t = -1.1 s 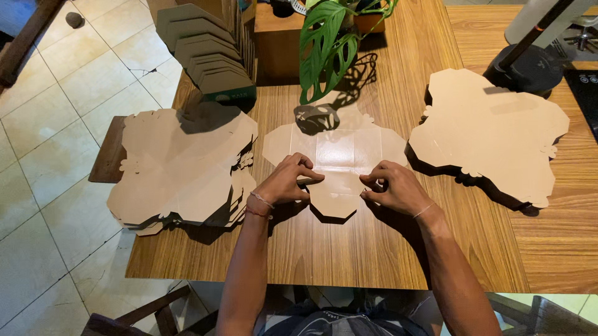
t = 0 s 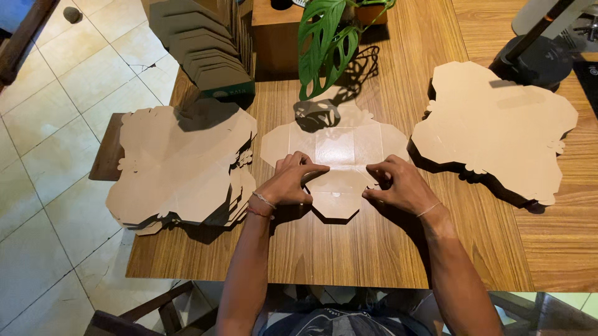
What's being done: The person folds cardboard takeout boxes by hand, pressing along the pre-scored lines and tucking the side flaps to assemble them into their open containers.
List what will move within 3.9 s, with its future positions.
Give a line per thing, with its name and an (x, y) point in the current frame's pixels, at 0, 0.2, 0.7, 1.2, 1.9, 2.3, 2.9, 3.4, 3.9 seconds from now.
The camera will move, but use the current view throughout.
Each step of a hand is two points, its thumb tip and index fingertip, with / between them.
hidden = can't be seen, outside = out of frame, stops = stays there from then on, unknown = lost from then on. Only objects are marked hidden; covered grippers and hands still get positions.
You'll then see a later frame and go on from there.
die-cut cardboard takeout box blank: (335, 155) (334, 153) (334, 146) (331, 141) (332, 139) (331, 139) (330, 139) (334, 139) (337, 137)
left hand: (309, 200)/(328, 170) (310, 195)/(323, 172) (314, 154)/(308, 154) (315, 145)/(299, 134) (302, 141)/(293, 142) (302, 143)/(293, 144) (302, 143)/(292, 146) (305, 162)/(299, 158) (313, 167)/(302, 160)
right hand: (367, 195)/(369, 172) (369, 186)/(370, 169) (364, 167)/(369, 163) (361, 167)/(372, 162) (366, 171)/(371, 158) (351, 168)/(372, 159) (348, 166)/(370, 157) (361, 149)/(379, 147) (361, 145)/(379, 135)

